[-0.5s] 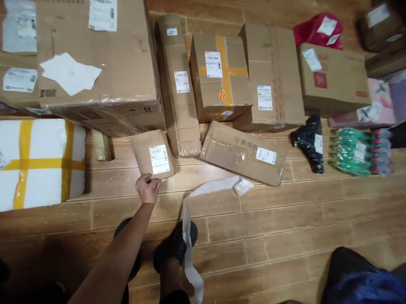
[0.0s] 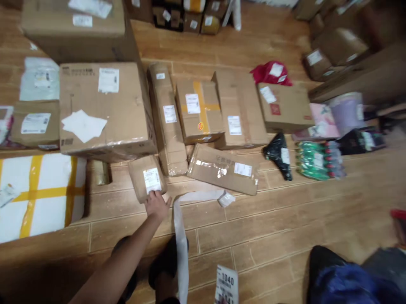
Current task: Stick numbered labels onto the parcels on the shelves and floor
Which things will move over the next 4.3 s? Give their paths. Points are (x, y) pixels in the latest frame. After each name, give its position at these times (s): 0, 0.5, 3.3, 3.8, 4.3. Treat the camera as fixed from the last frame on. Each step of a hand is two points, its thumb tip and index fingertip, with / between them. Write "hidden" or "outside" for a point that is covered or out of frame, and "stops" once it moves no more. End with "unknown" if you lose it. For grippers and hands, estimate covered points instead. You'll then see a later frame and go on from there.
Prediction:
long strip of numbered labels: hidden outside (236, 197) (237, 177) (275, 182)
white label 1040: hidden outside (197, 160) (221, 158) hidden
white label 1041: hidden outside hidden (239, 172) (279, 173)
white label 1042: hidden outside hidden (239, 181) (275, 181)
left hand: (172, 197)/(166, 195) outside (236, 198)/(236, 197) unknown

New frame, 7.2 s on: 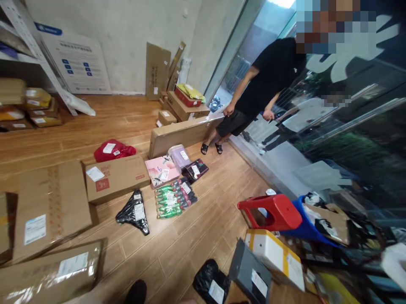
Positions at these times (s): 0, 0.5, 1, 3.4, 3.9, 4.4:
long strip of numbered labels: hidden (184, 231) (178, 221) (169, 227) (173, 210) (181, 208)
white label 1042: hidden (185, 228) (177, 218) hidden hidden hidden
white label 1043: hidden (184, 230) (180, 218) (170, 224) (174, 205) (181, 201)
white label 1044: hidden hidden hidden hidden (176, 213) (183, 208)

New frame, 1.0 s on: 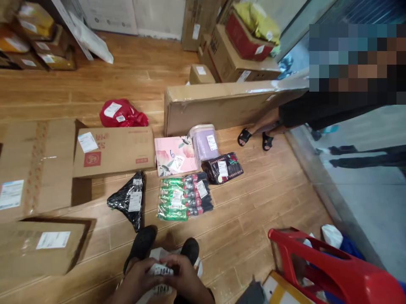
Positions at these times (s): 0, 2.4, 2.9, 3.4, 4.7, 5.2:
long strip of numbered labels: (161, 281) (164, 235) (172, 220) (184, 219) (190, 223) (194, 217)
white label 1043: (162, 290) (165, 234) (174, 217) (186, 212) (207, 214) (204, 214)
white label 1044: hidden hidden (175, 226) (187, 220) hidden hidden
left hand: (164, 273)/(165, 270) (161, 237)/(159, 236) (171, 224)/(175, 218) (187, 215)/(186, 218) (191, 221)/(184, 225) unknown
right hand: (159, 283)/(161, 265) (176, 221)/(177, 222) (169, 219)/(173, 218) (186, 213)/(187, 211) (205, 211)/(205, 210) (209, 212)/(208, 210)

